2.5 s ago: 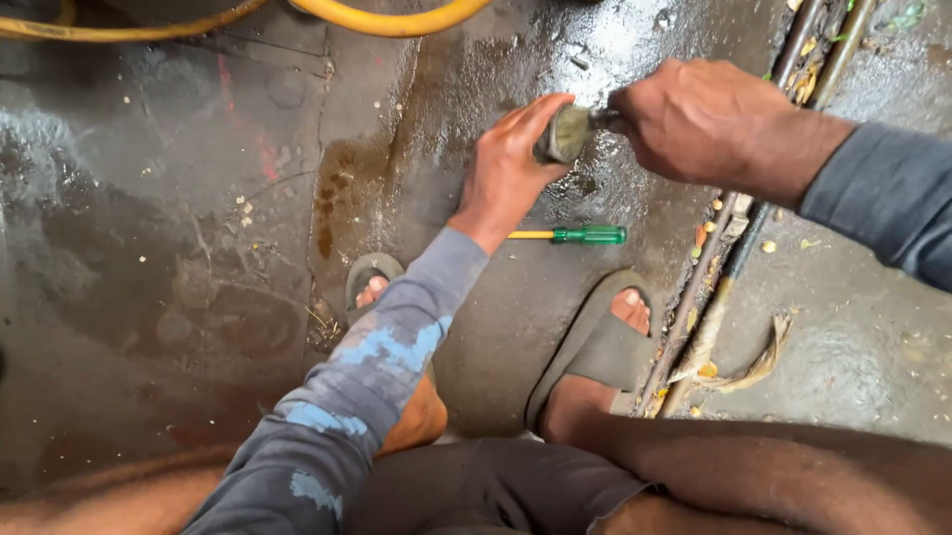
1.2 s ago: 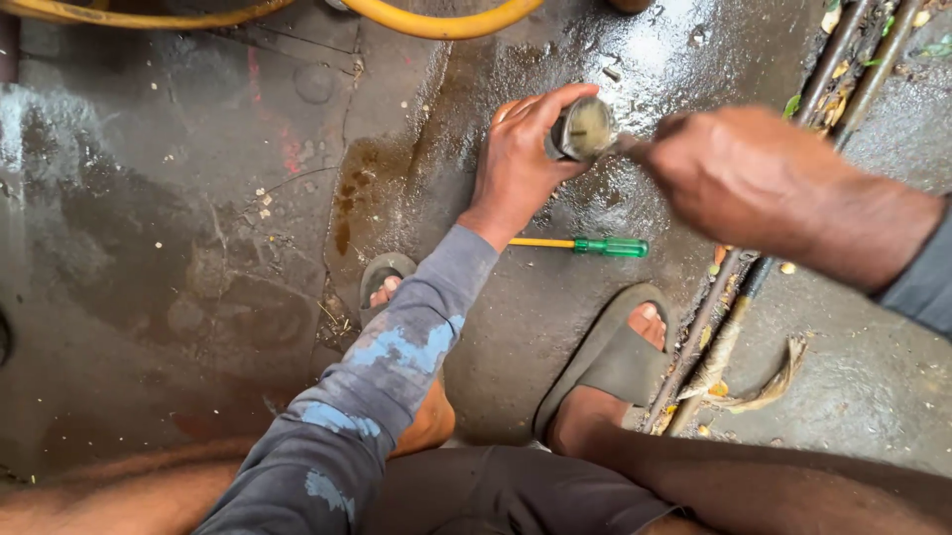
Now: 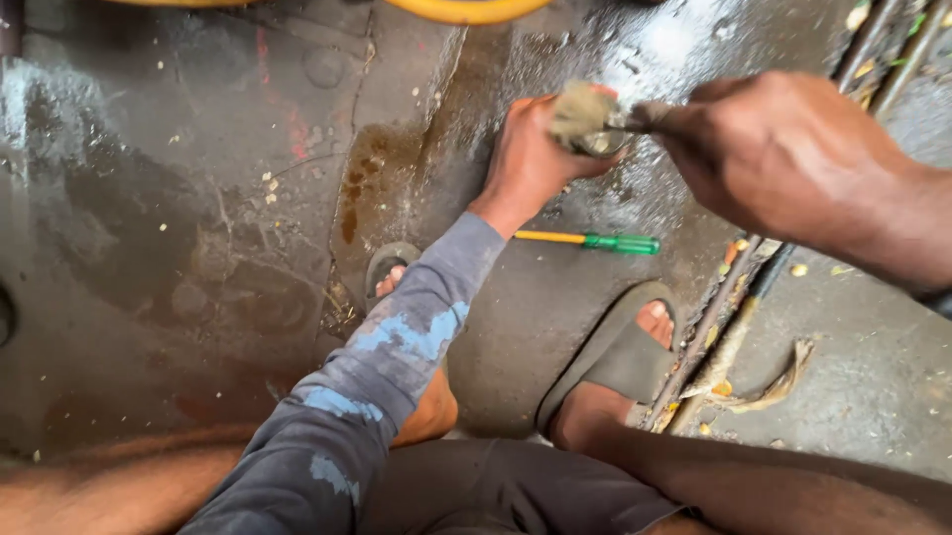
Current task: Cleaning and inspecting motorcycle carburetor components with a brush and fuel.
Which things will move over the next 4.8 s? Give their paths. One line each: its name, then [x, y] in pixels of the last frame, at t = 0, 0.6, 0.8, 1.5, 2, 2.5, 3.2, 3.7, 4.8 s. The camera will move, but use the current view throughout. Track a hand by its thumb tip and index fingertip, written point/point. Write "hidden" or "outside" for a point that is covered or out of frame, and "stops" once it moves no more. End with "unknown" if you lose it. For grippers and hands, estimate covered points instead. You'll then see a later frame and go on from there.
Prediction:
metal carburetor float bowl: [595, 132] [600, 107] [579, 111] [583, 123] [552, 108] [512, 98] [525, 115] [530, 103] [550, 99]
red-handled paintbrush: [632, 122] [640, 147] [653, 115] [644, 117] [666, 124] [634, 136] stops
yellowed plastic squeeze bottle: hidden hidden hidden hidden hidden hidden hidden outside [678, 208]
left hand: [618, 157]/[610, 93] [598, 135]/[607, 70] [600, 147]/[606, 72] [595, 155]/[604, 82] [509, 73]/[595, 98] [489, 66]/[554, 73] [501, 67]/[555, 90] [495, 66]/[549, 58] [522, 85]/[549, 49]
right hand: [690, 132]/[680, 123] [694, 152]/[685, 141] [696, 148]/[696, 137] [659, 147]/[642, 136] [707, 137]/[692, 131] [657, 146]/[658, 130] [682, 115]/[688, 85] [734, 33]/[736, 1] [661, 211]/[686, 200]

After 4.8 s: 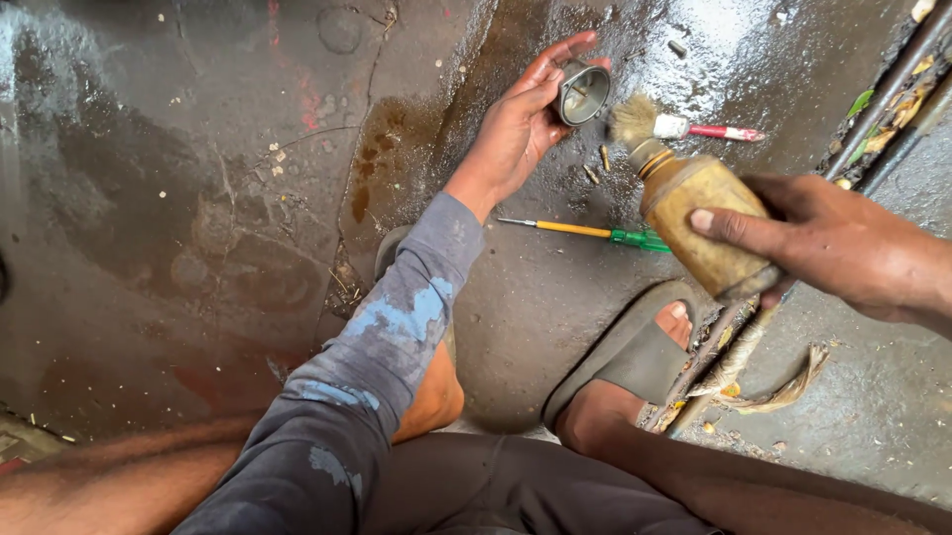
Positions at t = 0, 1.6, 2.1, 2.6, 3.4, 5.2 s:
metal carburetor float bowl: [582, 94] [574, 68] [575, 77] [575, 87] [580, 84] [538, 65]
yellowed plastic squeeze bottle: [707, 220] [857, 85] [850, 109] [841, 136] [728, 158] hidden
left hand: [553, 76]/[586, 39] [545, 48]/[566, 14] [787, 219]/[843, 183] [552, 84]/[573, 30] [579, 92]/[606, 23] [536, 47]/[531, 21]
right hand: [691, 223]/[712, 211] [843, 112]/[856, 69] unknown

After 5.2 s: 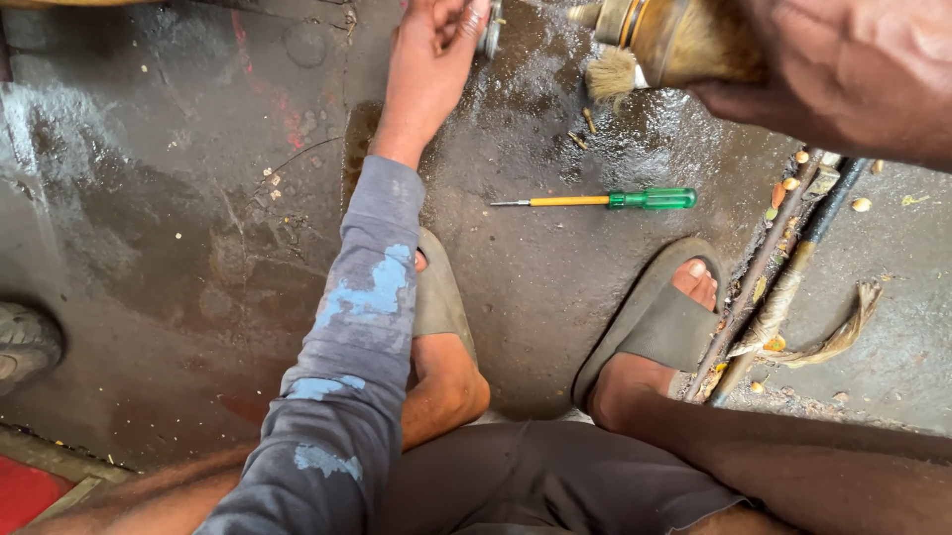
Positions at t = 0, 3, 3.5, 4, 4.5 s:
metal carburetor float bowl: [488, 27] [503, 24] [520, 39] stops
left hand: [481, 8]/outside [525, 55]/[497, 23] [538, 93]/outside [596, 129]/[573, 118] [588, 112]/[579, 118]

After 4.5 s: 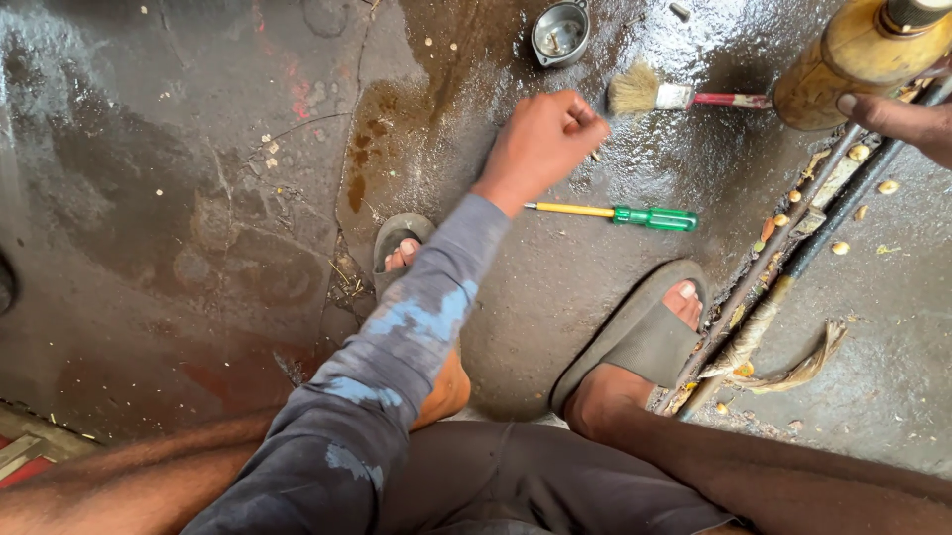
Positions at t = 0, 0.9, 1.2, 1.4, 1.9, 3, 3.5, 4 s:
yellowed plastic squeeze bottle: [855, 59] [769, 171] [717, 293] [719, 305] [727, 293] [731, 268] [736, 262] [740, 250]
small brass carburetor jets: [595, 153] [636, 144] [650, 141] [659, 139] [650, 142] [649, 144] [646, 147] [636, 142]
left hand: [598, 123]/[588, 127] [613, 141]/[617, 149] [653, 131]/[685, 115] [665, 142]/[689, 117] [643, 122]/[676, 111] [661, 153]/[682, 118] [652, 117]/[683, 118] [627, 95]/[673, 110]
right hand: [840, 116]/[845, 61] [776, 222]/[807, 113] [710, 301]/[718, 224] [718, 279]/[724, 258] [731, 254]/[736, 251] [732, 236]/[726, 252] [743, 232]/[733, 252] [748, 230]/[738, 245]

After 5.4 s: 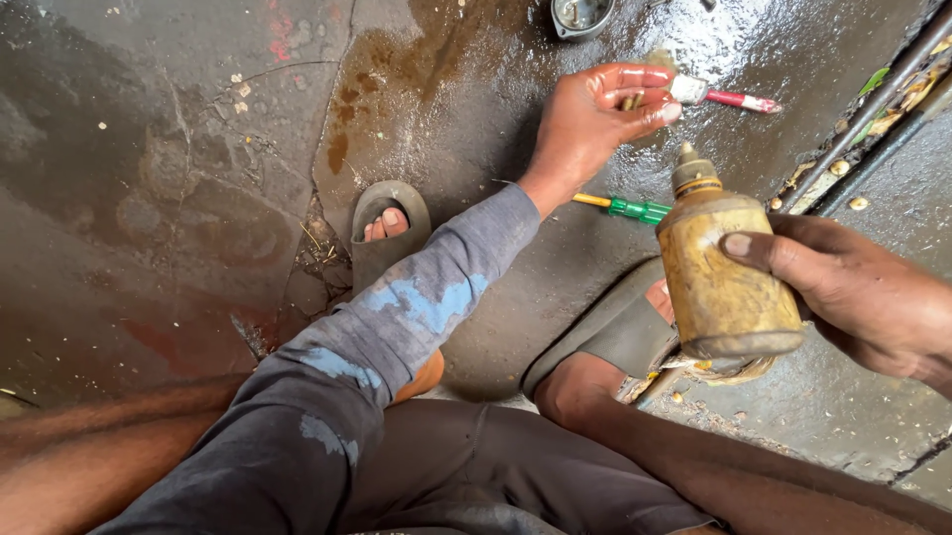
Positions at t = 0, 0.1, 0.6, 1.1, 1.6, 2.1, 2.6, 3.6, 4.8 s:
yellowed plastic squeeze bottle: [723, 265] [723, 259] [706, 284] [714, 266] [716, 287] [710, 313] [714, 310] [731, 266] [733, 268]
small brass carburetor jets: [629, 103] [627, 95] [647, 81] [643, 80] [649, 77] [655, 83] hidden hidden [664, 97]
left hand: [672, 114]/[670, 79] [665, 98]/[670, 74] [597, 19]/[689, 31] [584, 21]/[678, 31] [585, 18]/[683, 26] [606, 23]/[689, 30] [636, 44]/[648, 94] [665, 87]/[686, 50] [671, 125]/[684, 67]
right hand: [735, 240]/[720, 249] [737, 237]/[723, 248] [715, 256]/[711, 244] [721, 249]/[717, 245] [724, 260]/[714, 247] [705, 286]/[691, 250] [707, 284]/[691, 252] [732, 248]/[723, 235] [734, 249]/[720, 234]

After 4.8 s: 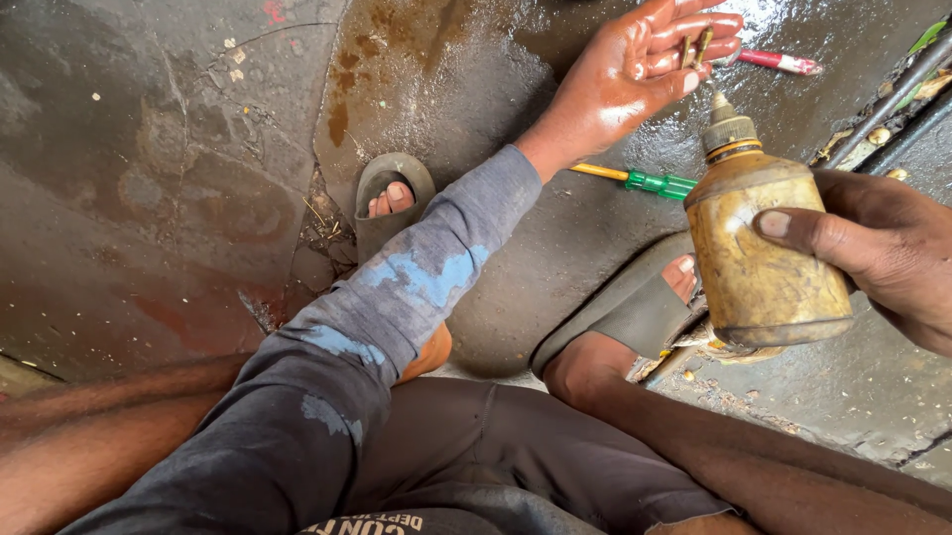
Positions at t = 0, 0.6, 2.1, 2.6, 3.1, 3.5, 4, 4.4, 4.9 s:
left hand: [701, 81]/[720, 13] [709, 77]/[730, 13] [707, 53]/[736, 31] [709, 54]/[742, 36] [707, 51]/[733, 54] [700, 58]/[731, 50] [702, 66]/[725, 57] [702, 68]/[725, 58] [695, 61]/[725, 56]
right hand: [766, 220]/[749, 203] [768, 214]/[756, 202] [772, 227]/[762, 206] [771, 232]/[768, 210] [773, 236]/[773, 211] [775, 233]/[775, 208] [781, 230]/[782, 204] [777, 232]/[791, 201] [778, 223]/[787, 189]

